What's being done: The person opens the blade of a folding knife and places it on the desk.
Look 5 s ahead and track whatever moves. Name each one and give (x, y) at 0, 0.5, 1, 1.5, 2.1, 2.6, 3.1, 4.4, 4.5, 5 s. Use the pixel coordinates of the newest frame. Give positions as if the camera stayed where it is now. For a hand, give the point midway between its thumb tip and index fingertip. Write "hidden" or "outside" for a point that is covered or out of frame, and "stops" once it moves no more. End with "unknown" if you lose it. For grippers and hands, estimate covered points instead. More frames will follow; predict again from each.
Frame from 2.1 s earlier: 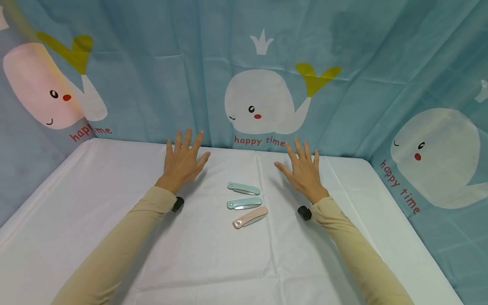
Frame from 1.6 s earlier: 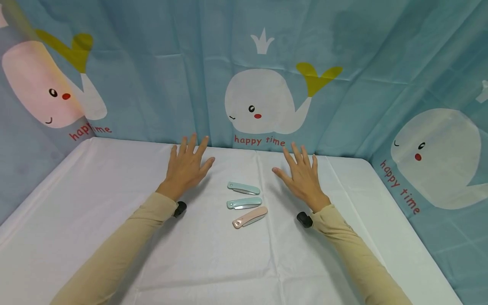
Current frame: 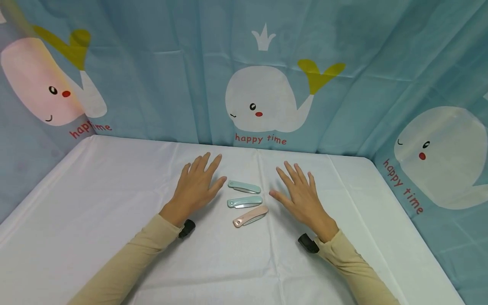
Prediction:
pink folding knife: (251, 216) (251, 216) (251, 216) (251, 216) (250, 217) (251, 220) (252, 221) (255, 214) (255, 213) (255, 206)
left hand: (216, 167) (222, 175) (226, 182) (231, 186) (234, 195) (236, 206) (233, 223) (237, 209) (237, 207) (238, 205)
right hand: (269, 181) (268, 188) (267, 191) (260, 202) (256, 216) (257, 220) (258, 222) (258, 219) (258, 219) (257, 215)

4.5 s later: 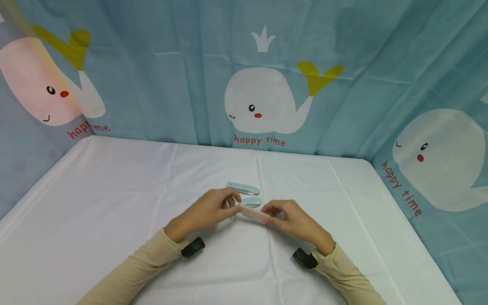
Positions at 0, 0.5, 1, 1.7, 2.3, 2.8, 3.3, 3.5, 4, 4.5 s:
pink folding knife: (254, 214) (254, 208) (254, 201) (252, 201) (251, 202) (255, 199) (256, 198) (255, 198) (257, 195) (257, 193)
left hand: (236, 209) (237, 206) (240, 209) (244, 216) (241, 218) (240, 213) (243, 213) (243, 213) (238, 210) (235, 209)
right hand: (257, 221) (256, 216) (254, 213) (250, 215) (251, 214) (254, 211) (253, 210) (253, 209) (257, 208) (258, 205)

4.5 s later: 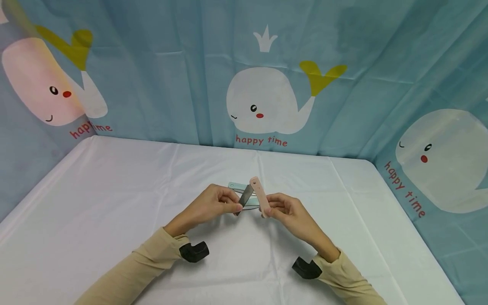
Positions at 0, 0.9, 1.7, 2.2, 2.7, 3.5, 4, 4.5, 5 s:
pink folding knife: (258, 193) (262, 184) (262, 190) (260, 200) (259, 203) (256, 204) (256, 205) (262, 198) (273, 188)
left hand: (237, 209) (232, 200) (228, 195) (226, 197) (226, 198) (225, 193) (226, 192) (225, 185) (227, 195)
right hand: (259, 206) (268, 199) (273, 202) (273, 205) (272, 207) (266, 214) (266, 214) (272, 209) (280, 201)

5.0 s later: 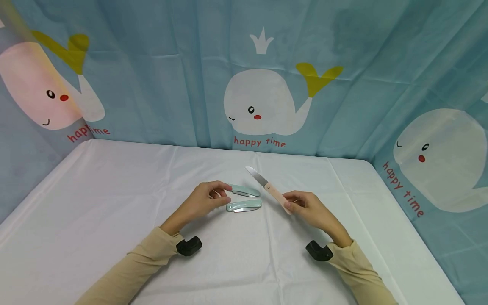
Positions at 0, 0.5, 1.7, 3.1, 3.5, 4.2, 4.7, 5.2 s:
pink folding knife: (271, 189) (286, 184) (293, 185) stops
mint green folding knife: (244, 205) (244, 205) (244, 206) (245, 209) (245, 210) (249, 212) (252, 212) (252, 208)
left hand: (225, 196) (226, 204) (225, 209) (226, 213) (227, 213) (229, 213) (233, 209) (236, 201)
right hand: (279, 202) (290, 196) (296, 198) (273, 207) (265, 212) (258, 214) stops

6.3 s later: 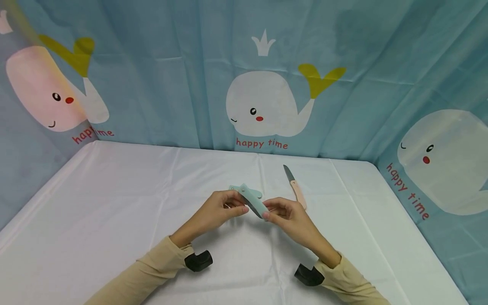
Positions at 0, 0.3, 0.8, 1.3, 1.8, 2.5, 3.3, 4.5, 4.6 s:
mint green folding knife: (254, 201) (253, 201) (251, 205) (251, 207) (253, 203) (258, 195) (258, 197) (262, 192) (262, 191)
left hand: (243, 210) (246, 215) (245, 217) (245, 218) (241, 220) (247, 214) (245, 215) (237, 208) (237, 208)

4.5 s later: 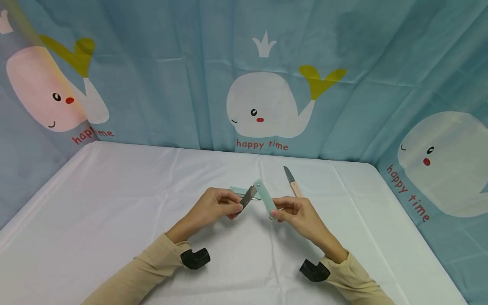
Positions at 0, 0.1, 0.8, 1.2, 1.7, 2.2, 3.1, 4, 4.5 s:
mint green folding knife: (262, 193) (262, 192) (262, 198) (259, 201) (256, 210) (252, 221) (251, 217) (255, 211) (267, 196)
left hand: (237, 209) (237, 209) (230, 207) (226, 208) (222, 216) (219, 220) (220, 210) (224, 195) (220, 191)
right hand: (265, 210) (265, 210) (267, 216) (268, 220) (268, 225) (268, 231) (265, 227) (268, 226) (276, 212)

